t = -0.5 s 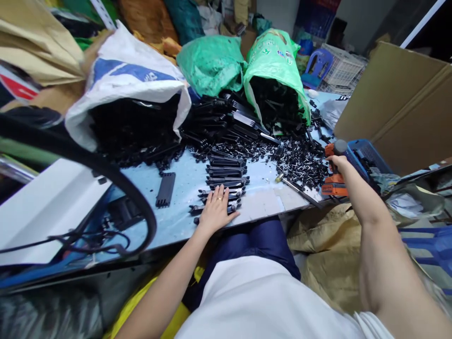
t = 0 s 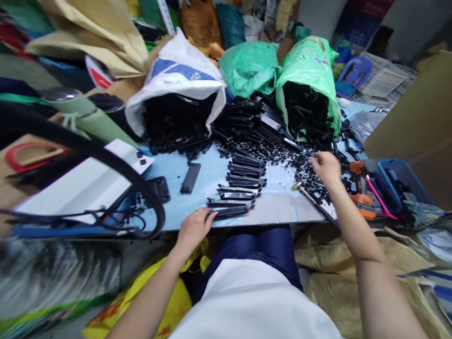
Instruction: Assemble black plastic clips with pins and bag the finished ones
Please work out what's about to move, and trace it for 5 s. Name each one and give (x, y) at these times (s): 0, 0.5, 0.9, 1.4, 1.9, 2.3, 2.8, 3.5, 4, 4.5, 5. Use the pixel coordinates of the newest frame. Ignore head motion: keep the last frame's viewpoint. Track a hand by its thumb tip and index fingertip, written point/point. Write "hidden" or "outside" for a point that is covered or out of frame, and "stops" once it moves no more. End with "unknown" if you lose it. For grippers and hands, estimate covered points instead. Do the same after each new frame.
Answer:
bunch of assembled black clips: (242, 186) (239, 188) (238, 217) (224, 242) (188, 276) (156, 291) (155, 283) (155, 283) (155, 283) hidden hidden
yellow woven sack: (145, 299) (145, 299) (145, 299) (145, 299) (145, 299) (145, 299) (145, 299) (145, 299) (146, 300) (194, 264) (194, 264)
left hand: (212, 213)/(210, 212) (212, 225)/(215, 236) (206, 229)/(219, 223) (185, 237)/(210, 227) (144, 275)/(177, 258) unknown
right hand: (321, 158)/(325, 157) (245, 168)/(240, 158) (218, 205)/(224, 180) (190, 238)/(202, 201) (147, 274)/(171, 241) (138, 274)/(166, 273) (160, 218)/(159, 238) (202, 261)/(203, 252) (176, 259)/(181, 245) (237, 228)/(234, 228) (261, 181)/(247, 197)

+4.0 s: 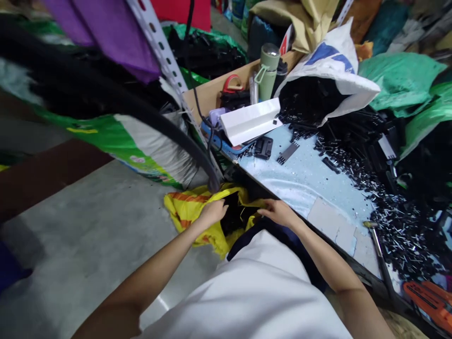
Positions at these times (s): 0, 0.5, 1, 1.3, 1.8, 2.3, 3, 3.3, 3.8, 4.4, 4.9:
yellow woven sack: (205, 213) (236, 215) stops
flat black clip plate: hidden hidden (339, 189) (344, 234) (339, 224) (347, 229) (335, 224) (341, 227) (345, 219) (329, 221) (319, 217)
short black ball-end arm: hidden hidden hidden hidden hidden hidden (321, 207) (329, 211) (338, 208) (317, 218) (302, 225)
left hand: (232, 205)/(231, 204) (309, 139)/(311, 131) (328, 187)/(332, 183) (334, 213)/(347, 209) (309, 142)/(307, 141) (322, 180)/(324, 181) (320, 209)/(323, 205) (333, 213)/(335, 205) (339, 207)/(342, 200) (324, 215)/(334, 208) (314, 215)/(320, 214)
right hand: (256, 211)/(258, 202) (307, 226)/(300, 223) (348, 204)/(324, 207) (348, 222)/(330, 218) (335, 221)/(336, 212) (353, 217)/(339, 212) (331, 214)/(335, 207) (345, 214)/(337, 202) (341, 212)/(340, 198) (362, 209)/(363, 202) (443, 234)/(438, 233)

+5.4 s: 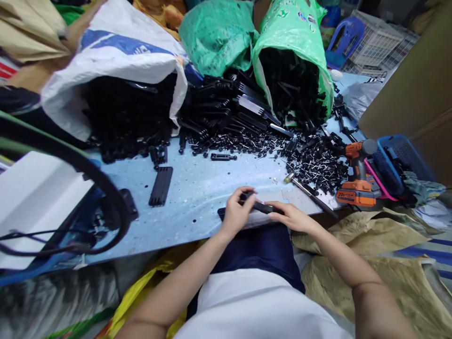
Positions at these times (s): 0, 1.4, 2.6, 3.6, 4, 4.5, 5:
flat black clip plate: (230, 214) (230, 214) (247, 207) (260, 205) (267, 255) (252, 188) (235, 167)
short black ball-end arm: hidden (235, 221) (236, 220) (246, 219) hidden hidden hidden
long black clip arm: (261, 206) (273, 214) (281, 213) (277, 210) (278, 260) hidden hidden
left hand: (254, 193)/(252, 188) (256, 158)/(261, 154) (229, 201)/(230, 199) (257, 221)/(262, 203) (253, 241)/(249, 237) (261, 197)/(256, 175) (153, 145)/(153, 143)
right hand: (265, 218)/(260, 207) (275, 217)/(277, 211) (275, 174)/(273, 173) (274, 216)/(275, 202) (286, 267)/(292, 240) (241, 152)/(241, 146) (265, 130)/(260, 132)

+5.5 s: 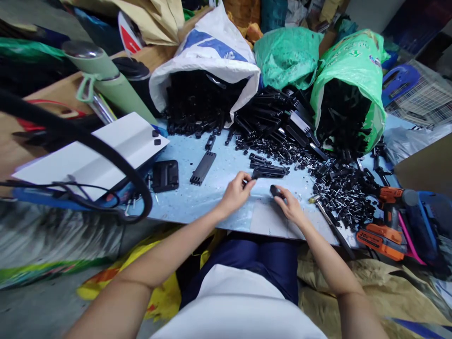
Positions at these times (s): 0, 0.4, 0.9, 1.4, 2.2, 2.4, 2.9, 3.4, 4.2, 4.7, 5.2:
flat black clip plate: (278, 195) (284, 200) (276, 204) (271, 209) (259, 211) (259, 211) (254, 211) (267, 209) stops
short black ball-end arm: (250, 179) (267, 200) (264, 198) (256, 225) (252, 228) (251, 228) (254, 223) (257, 218) stops
small metal pin: hidden hidden hidden hidden hidden hidden hidden hidden hidden (299, 177) (298, 194)
left hand: (254, 180)/(253, 180) (269, 202)/(273, 192) (265, 201)/(268, 187) (263, 206)/(270, 202) (268, 212)/(274, 207) (275, 219)/(275, 208) (277, 226)/(272, 211) (285, 177)/(285, 174) (262, 170)/(264, 173) (246, 194)/(251, 201) (249, 195)/(251, 200)
right hand: (273, 197)/(272, 187) (279, 204)/(273, 187) (271, 205)/(269, 188) (335, 174)/(353, 169) (289, 229)/(286, 222) (285, 227)/(288, 222) (285, 223)/(285, 217) (288, 224)/(292, 220) (297, 171)/(294, 170) (301, 178)/(297, 175) (299, 196)/(297, 195)

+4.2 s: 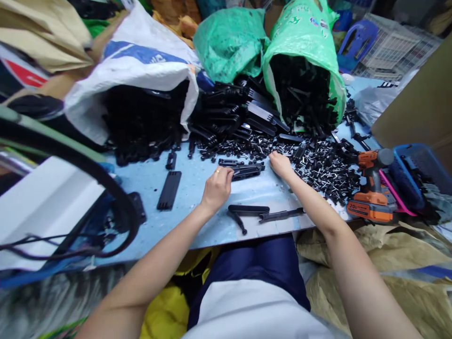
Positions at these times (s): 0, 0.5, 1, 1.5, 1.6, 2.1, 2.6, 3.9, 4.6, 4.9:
flat black clip plate: (249, 210) (250, 208) (250, 208) (252, 210) (253, 209) (258, 212) hidden (243, 180) stops
flat black clip plate: hidden hidden hidden hidden hidden hidden hidden (265, 176) (259, 205) (254, 222)
short black ball-end arm: hidden hidden hidden hidden hidden hidden hidden hidden (226, 190) (223, 199)
small metal pin: hidden (276, 167) (276, 185) (267, 207) hidden hidden hidden hidden hidden hidden
left hand: (229, 172)/(232, 174) (218, 203)/(228, 207) (223, 201)/(228, 206) (232, 210)/(237, 205) (240, 215)/(246, 207) (258, 207)/(247, 210) unknown
right hand: (272, 161)/(270, 161) (278, 167)/(274, 165) (276, 187)/(275, 186) (268, 207)/(266, 211) (267, 209)/(263, 211) (272, 219)/(285, 213) unknown

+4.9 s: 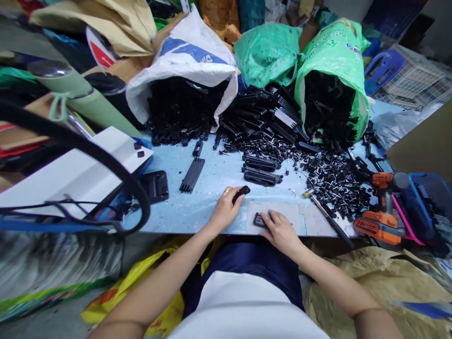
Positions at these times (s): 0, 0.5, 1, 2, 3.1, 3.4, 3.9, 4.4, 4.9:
flat black clip plate: (264, 220) (272, 205) (277, 203) (279, 195) (262, 197) (265, 215) (264, 212) (258, 210) (250, 212)
short black ball-end arm: (241, 193) (253, 197) (258, 201) (266, 200) (253, 194) (252, 207) (251, 226) (249, 227) hidden
long black clip arm: hidden hidden hidden hidden hidden hidden hidden (311, 176) (276, 223)
left hand: (241, 195)/(243, 188) (257, 198)/(260, 189) (263, 201)/(267, 192) (270, 200)/(274, 188) (253, 195)/(257, 186) (258, 211)/(268, 202) (256, 212)/(271, 212) (259, 212)/(265, 204) (271, 230)/(268, 209)
right hand: (262, 230)/(260, 214) (254, 221)/(246, 206) (269, 201)/(264, 184) (275, 199)/(271, 180) (255, 202)/(256, 184) (291, 166)/(291, 162) unknown

